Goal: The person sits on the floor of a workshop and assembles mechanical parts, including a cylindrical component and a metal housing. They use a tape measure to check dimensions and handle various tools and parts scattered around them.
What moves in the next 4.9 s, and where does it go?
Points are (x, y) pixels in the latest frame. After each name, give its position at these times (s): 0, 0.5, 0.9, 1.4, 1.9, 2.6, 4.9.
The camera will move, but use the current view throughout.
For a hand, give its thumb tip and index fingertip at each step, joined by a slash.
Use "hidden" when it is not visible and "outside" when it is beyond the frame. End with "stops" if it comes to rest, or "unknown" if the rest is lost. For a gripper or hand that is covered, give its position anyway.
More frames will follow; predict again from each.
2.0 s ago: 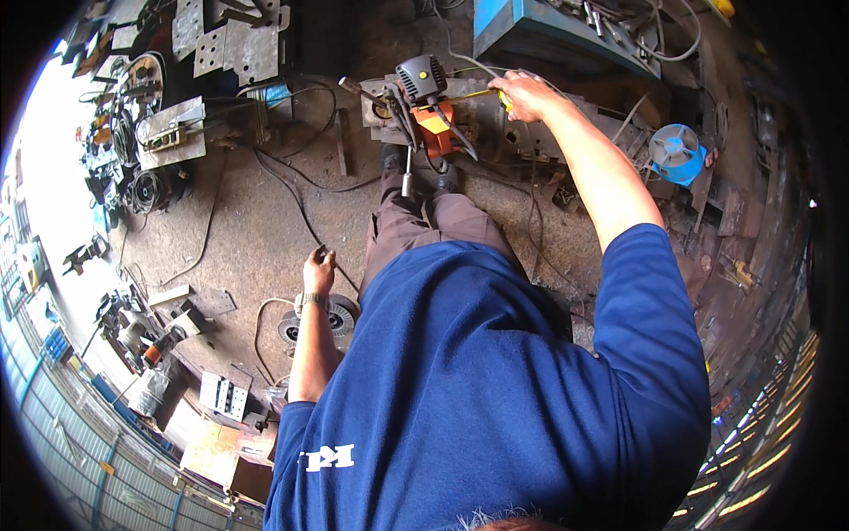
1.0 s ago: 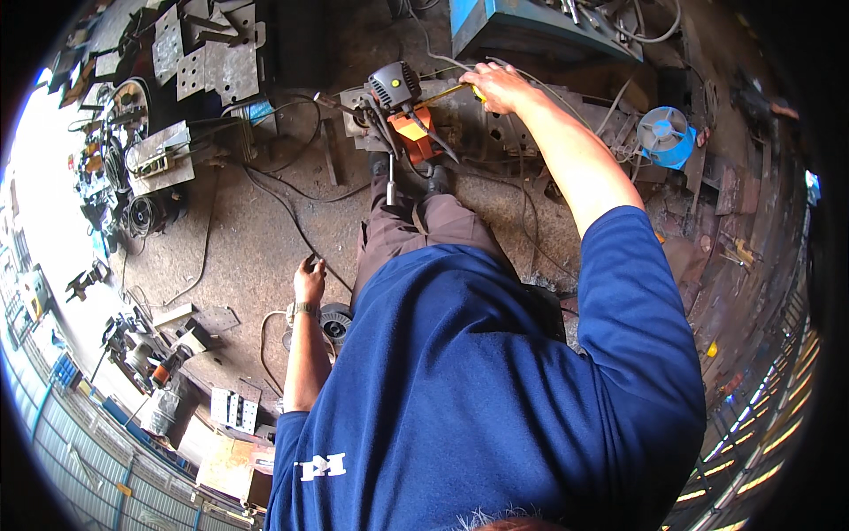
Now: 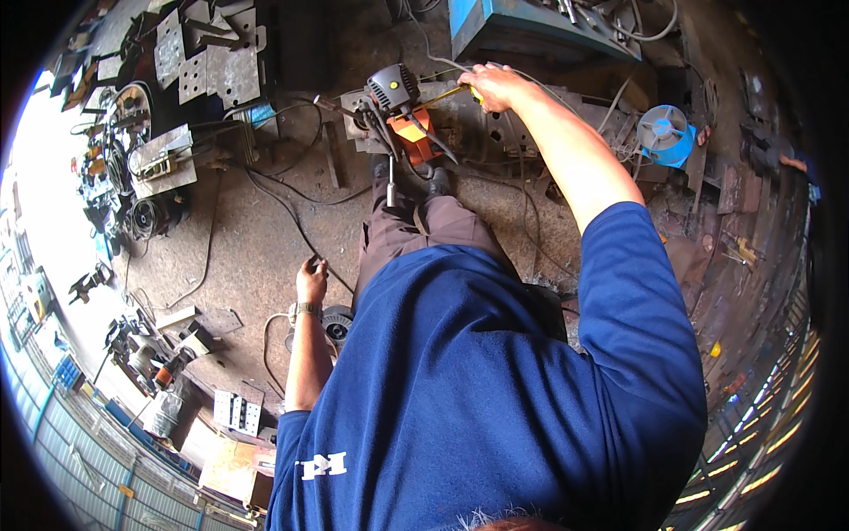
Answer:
yellow tape measure: (478, 93) (477, 92) (477, 92) (478, 96) (480, 98) (480, 97) (563, 186)
right hand: (487, 101)/(462, 80) (489, 102)/(461, 79) (488, 101)/(460, 78) (488, 104)/(461, 83) (489, 115)/(463, 84) (489, 106)/(463, 84) (559, 204)/(561, 169)

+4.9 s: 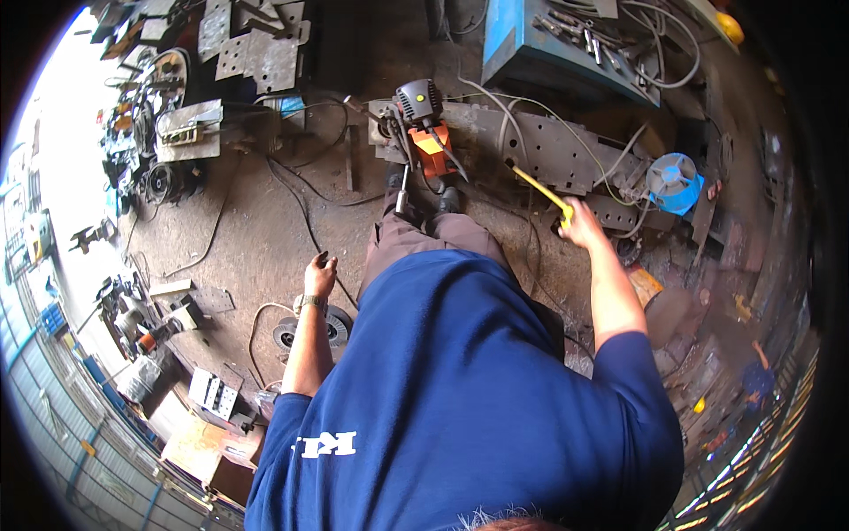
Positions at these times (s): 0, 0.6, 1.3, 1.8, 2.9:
yellow tape measure: (566, 215) (575, 273) (522, 262) (363, 227) (142, 218)
left hand: (335, 258)/(328, 253) (352, 263)/(341, 255) (340, 339)/(336, 336) (317, 361)/(317, 360) (209, 338)/(216, 340)
right hand: (560, 231)/(566, 198) (563, 283)/(587, 250) (516, 286)/(518, 238) (366, 247)/(349, 205) (142, 227)/(141, 209)

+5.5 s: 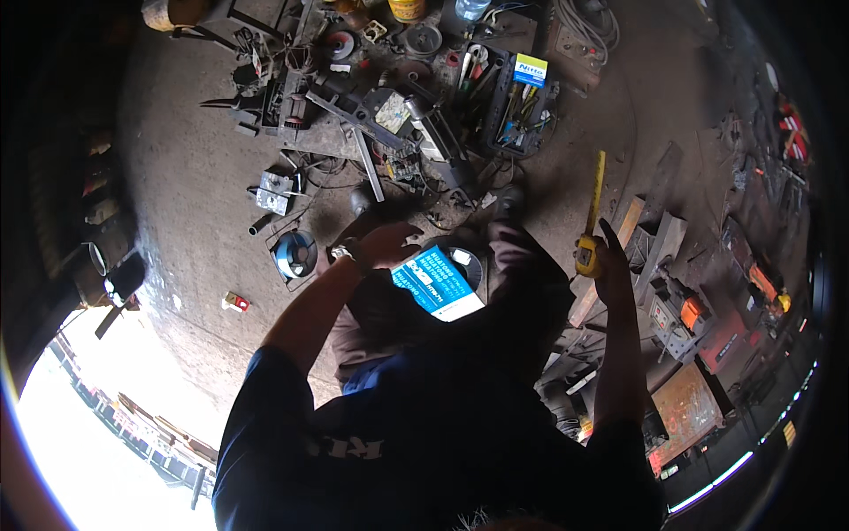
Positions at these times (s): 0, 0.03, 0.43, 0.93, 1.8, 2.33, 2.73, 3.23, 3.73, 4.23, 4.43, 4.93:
yellow tape measure: (588, 255) (579, 242) (517, 117) (477, 113) (517, 126) (514, 134) (506, 127) (521, 137) (509, 140) (505, 128) (506, 111) (500, 93)
grey drill motor with silver gearbox: (440, 143) (440, 143) (440, 143) (440, 143) (440, 143) (439, 152) (438, 147) (437, 135) (441, 154) stops
left hand: (415, 248)/(415, 231) (424, 247)/(424, 231) (460, 238)/(471, 222) (461, 233)/(463, 221) (449, 151)/(420, 133) (445, 159)/(415, 142) (455, 154)/(415, 136) (462, 143)/(433, 132) (455, 158)/(444, 139) (454, 166)/(448, 146) stops
right hand: (606, 242)/(608, 217) (597, 234)/(598, 208) (528, 119)/(520, 79) (461, 108)/(467, 54) (508, 142)/(525, 103) (507, 142)/(520, 104) (501, 138)/(511, 101) (514, 150)/(524, 112) (510, 151)/(501, 120) (510, 136)/(497, 106) (510, 122)/(500, 88) (505, 108)/(487, 72)

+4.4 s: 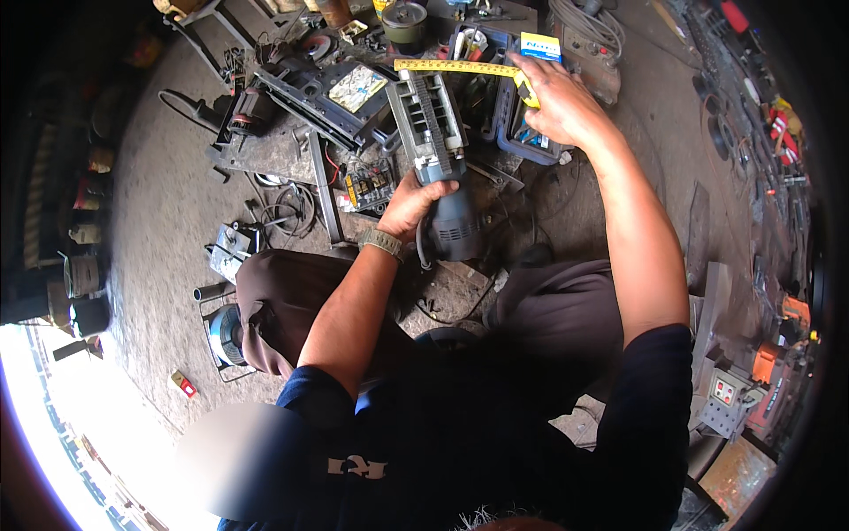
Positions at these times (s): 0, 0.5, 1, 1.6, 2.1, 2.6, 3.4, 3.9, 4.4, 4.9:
yellow tape measure: (527, 89) (514, 64) (511, 69) (515, 69) (516, 68) (515, 67) (510, 67) (567, 74) (521, 86) (511, 84)
right hand: (535, 110)/(514, 51) (524, 85)/(493, 35) (526, 89)/(491, 40) (529, 89)/(498, 41) (530, 87)/(496, 41) (529, 86)/(494, 40) (522, 84)/(491, 38) (563, 50)/(561, 54) (509, 68)/(553, 59) (516, 69)/(536, 44)

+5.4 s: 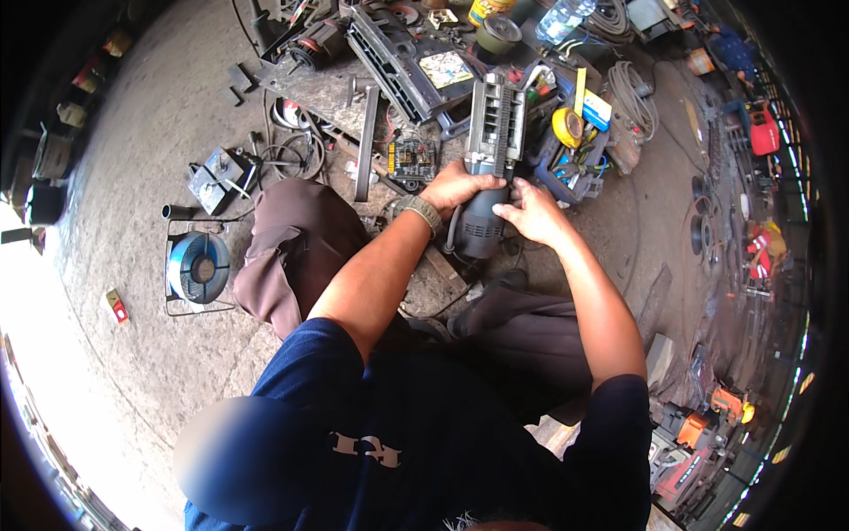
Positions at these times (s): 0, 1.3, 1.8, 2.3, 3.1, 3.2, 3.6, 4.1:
grey drill motor with silver gearbox: (488, 166) (501, 175) (518, 188) (528, 194) (631, 235) (626, 237) (620, 241) (612, 242)
left hand: (502, 182)/(491, 169) (511, 188)/(497, 170) (520, 205)/(506, 182) (525, 209)/(506, 188) (402, 168)/(382, 171) (405, 166)/(382, 165) (403, 165)/(386, 166) (395, 65)/(358, 85)
right hand: (503, 211)/(516, 179) (521, 198)/(521, 182) (520, 214)/(509, 198) (535, 214)/(513, 202) (648, 262)/(612, 222) (642, 265)/(608, 228) (644, 268)/(603, 228) (637, 264)/(592, 229)

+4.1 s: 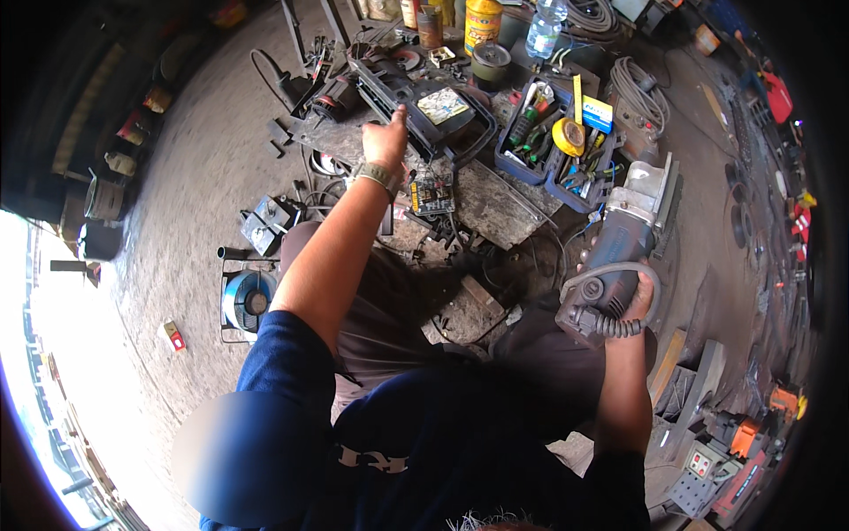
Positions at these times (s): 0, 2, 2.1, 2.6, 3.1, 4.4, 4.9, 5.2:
grey drill motor with silver gearbox: (624, 243) (634, 292) (636, 292) (623, 294) (594, 286) (545, 293) (548, 297) (552, 286)
left hand: (402, 110)/(376, 132) (403, 58)/(401, 56) (400, 56)/(400, 56) (371, 58)/(378, 55) (370, 65)/(385, 61) (396, 67)/(423, 63) (328, 53)/(337, 50) (358, 88)/(358, 90)
right hand: (649, 260)/(605, 234) (645, 294)/(632, 274) (647, 296)/(634, 275) (622, 292)/(617, 279) (590, 277)/(585, 282) (530, 305)/(543, 295) (540, 307)/(548, 306) (542, 289)/(546, 291)

